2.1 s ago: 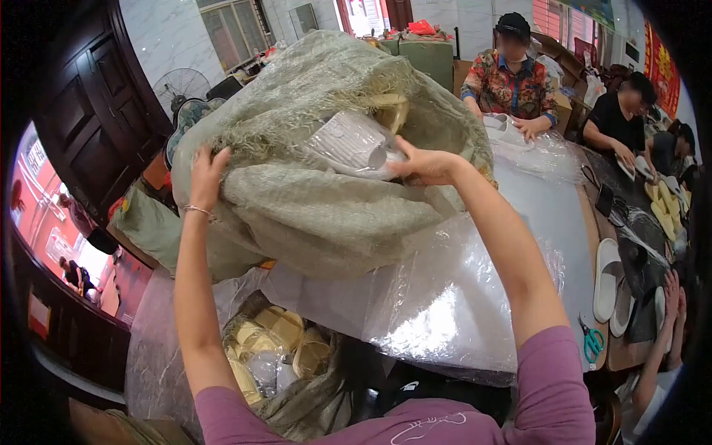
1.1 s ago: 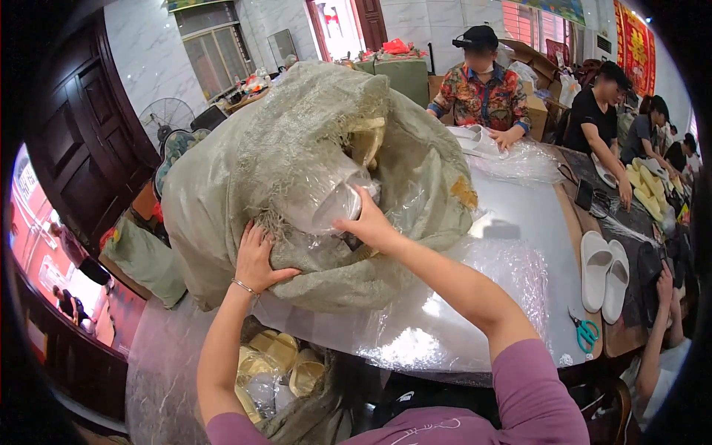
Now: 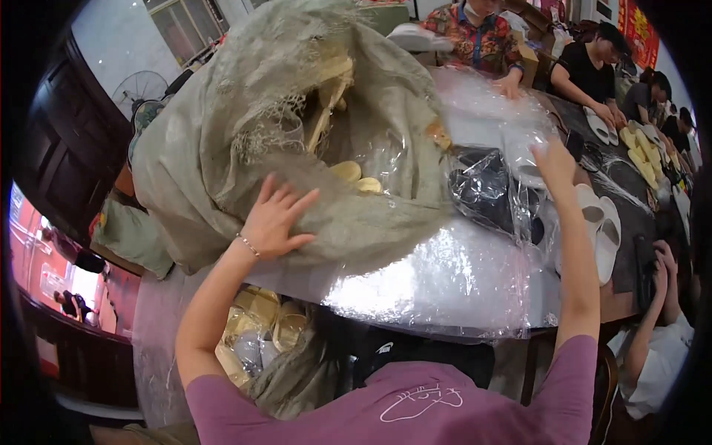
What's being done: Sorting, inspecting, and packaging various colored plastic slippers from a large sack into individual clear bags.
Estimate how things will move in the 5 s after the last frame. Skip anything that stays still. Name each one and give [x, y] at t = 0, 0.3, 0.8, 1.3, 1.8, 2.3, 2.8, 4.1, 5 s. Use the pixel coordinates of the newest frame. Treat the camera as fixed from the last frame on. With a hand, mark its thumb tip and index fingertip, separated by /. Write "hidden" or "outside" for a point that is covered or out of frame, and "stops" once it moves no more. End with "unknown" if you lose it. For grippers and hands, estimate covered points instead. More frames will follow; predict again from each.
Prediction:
large green woven sack: [278, 139] [266, 144] [263, 146] [244, 157] [286, 172] stops
bagged pair of white slippers: [525, 150] [531, 165] stops
pair of yellow slippers: [356, 177] [333, 194] [359, 180] [521, 192] [475, 260] [435, 261] [428, 265] [440, 264] [514, 248]
pair of black slippers: [489, 191] [506, 172] stops
clear plastic bag: hidden [355, 179] [354, 177] [532, 183] [483, 254] [442, 261] [434, 264] hidden [422, 249]
clear plastic bag: [492, 195] [506, 172] stops
left hand: [304, 226]/[310, 191] [305, 280]/[315, 251] [306, 265]/[329, 256] [297, 157]/[289, 149] [409, 262]/[407, 212] [389, 224]/[391, 231] [376, 229]/[366, 214] [392, 267]/[398, 238] [388, 176]/[385, 185]
right hand: [533, 151]/[546, 140] [378, 175]/[394, 167] [360, 142]/[368, 142] [596, 124]/[567, 119] [598, 203]/[552, 189] [523, 257]/[506, 258] [470, 279]/[459, 260] [448, 278]/[453, 269] [523, 254]/[528, 250]

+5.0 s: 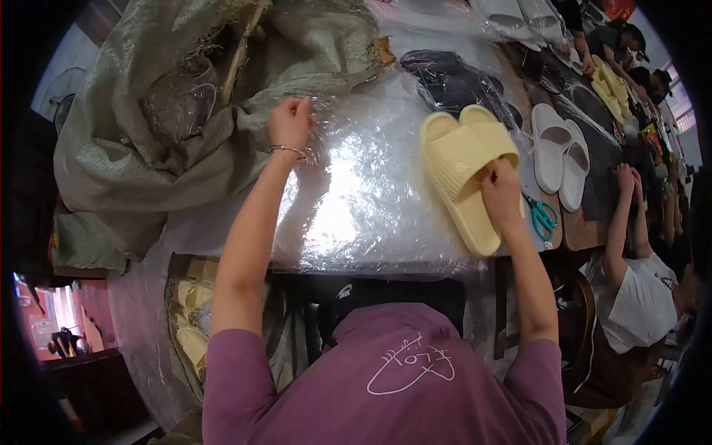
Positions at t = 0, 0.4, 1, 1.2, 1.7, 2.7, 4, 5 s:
pair of yellow slippers: [473, 169] [399, 187] [378, 189] [385, 181] [434, 179] [387, 180] stops
clear plastic bag: [362, 178] [341, 191] [329, 198] [329, 198] [329, 198] hidden hidden hidden
left hand: [315, 100]/[313, 111] [312, 142]/[303, 111] [298, 168]/[304, 140] [311, 152]/[317, 127] [307, 230]/[314, 202] [303, 238]/[309, 208] outside [291, 251]/[304, 219]
right hand: [484, 176]/[489, 172] [395, 181]/[407, 181] [376, 178]/[388, 182] [379, 171]/[388, 173] [437, 170]/[448, 176] [466, 173]/[470, 158] [437, 199]/[440, 196] [507, 222]/[518, 209]

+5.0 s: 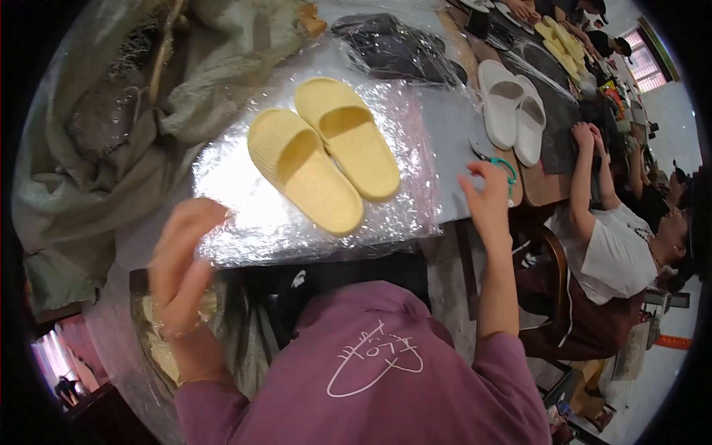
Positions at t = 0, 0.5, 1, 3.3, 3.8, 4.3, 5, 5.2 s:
large green woven sack: [122, 122] [122, 122] [122, 122] [104, 86] [82, 96] [105, 123] stops
pair of yellow slippers: [325, 152] [348, 158] [532, 112] [596, 156] stops
pair of light grey slippers: hidden hidden hidden [206, 81] [196, 87] [235, 70] [309, 159] [353, 175]
clear plastic bag: hidden hidden hidden [201, 86] [192, 90] [234, 72] [332, 167] [354, 179]
left hand: [210, 255]/[219, 215] [246, 219]/[234, 188] [251, 215]/[235, 183] [158, 54]/[148, 49] [156, 147]/[147, 123] [265, 206]/[256, 169] [221, 137]/[263, 129] [234, 139]/[276, 140]
right hand: [460, 183]/[471, 168] [340, 161]/[346, 155] [540, 109]/[544, 113] [402, 114]/[400, 104] [215, 87]/[221, 89] [279, 9]/[274, 7] [471, 134]/[468, 112] [444, 150]/[433, 127]

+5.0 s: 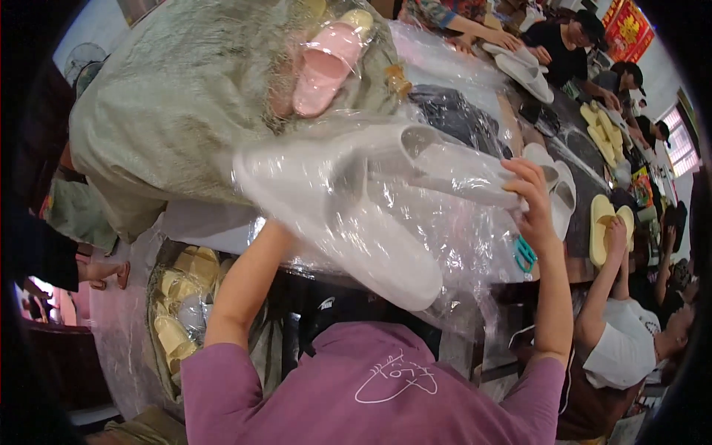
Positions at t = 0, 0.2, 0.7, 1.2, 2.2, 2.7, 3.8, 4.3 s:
pair of light grey slippers: [373, 200] [401, 224] [396, 225] [386, 220] [415, 215] [414, 220] [373, 218] [438, 220]
clear plastic bag: [389, 211] [401, 227] [396, 226] [381, 217] [348, 217] [344, 206] [373, 218] [361, 209]
left hand: [302, 161]/[338, 166] [311, 167]/[345, 179] [319, 170]/[333, 173] [326, 225]/[318, 190] [337, 227]/[331, 193] [331, 144]/[323, 138] [323, 196]/[331, 164] [326, 158]/[325, 132]
right hand: [501, 206]/[500, 187] [479, 219]/[474, 197] [450, 242]/[447, 233] [391, 231]/[393, 212] [410, 219]/[422, 213] [418, 218]/[431, 212] [375, 211]/[387, 206] [444, 214]/[454, 216]

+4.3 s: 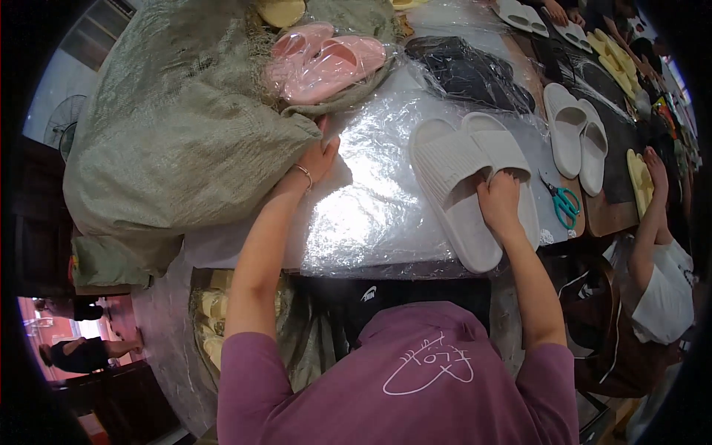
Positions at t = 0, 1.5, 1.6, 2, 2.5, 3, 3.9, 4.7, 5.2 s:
pair of light grey slippers: [473, 186] [403, 190] [403, 190] [403, 190] [403, 190] [403, 190] [403, 190] [409, 191] [595, 127]
left hand: [339, 143]/[331, 115] [322, 227]/[312, 193] stops
right hand: [479, 180]/[490, 180] [471, 223]/[470, 217] [470, 223]/[470, 217] [468, 224]/[469, 219] [468, 220]/[470, 216] [471, 228]/[476, 222] [543, 241]/[548, 239] [404, 198]/[416, 191] [600, 122]/[605, 131]

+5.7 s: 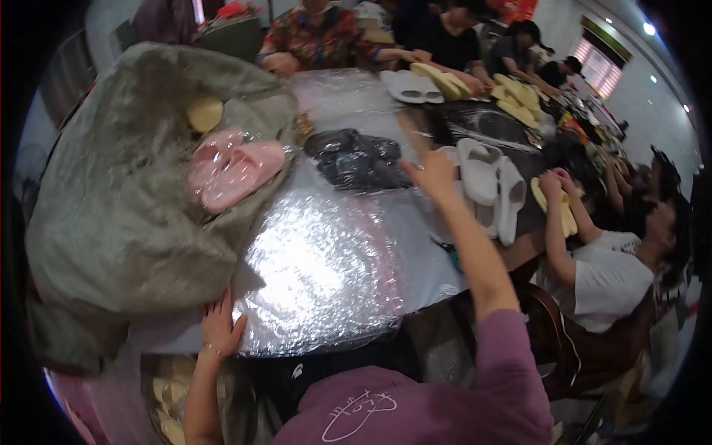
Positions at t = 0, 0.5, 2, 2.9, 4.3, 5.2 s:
pair of black slippers: [356, 160] [380, 154] [323, 242] [422, 222] [366, 246] [319, 267]
clear plastic bag: [356, 160] [382, 140] [329, 256] [303, 279] [295, 274] [316, 278]
left hand: [247, 318]/[229, 287] [253, 300]/[234, 268] [226, 286]/[225, 274] [272, 291]/[257, 263] [273, 273]/[266, 239] [256, 302]/[240, 272]
right hand: [403, 162]/[424, 165] [375, 76]/[369, 81] [329, 242]/[315, 228] [439, 214]/[420, 203] [367, 238]/[378, 227] [377, 257]/[377, 252]

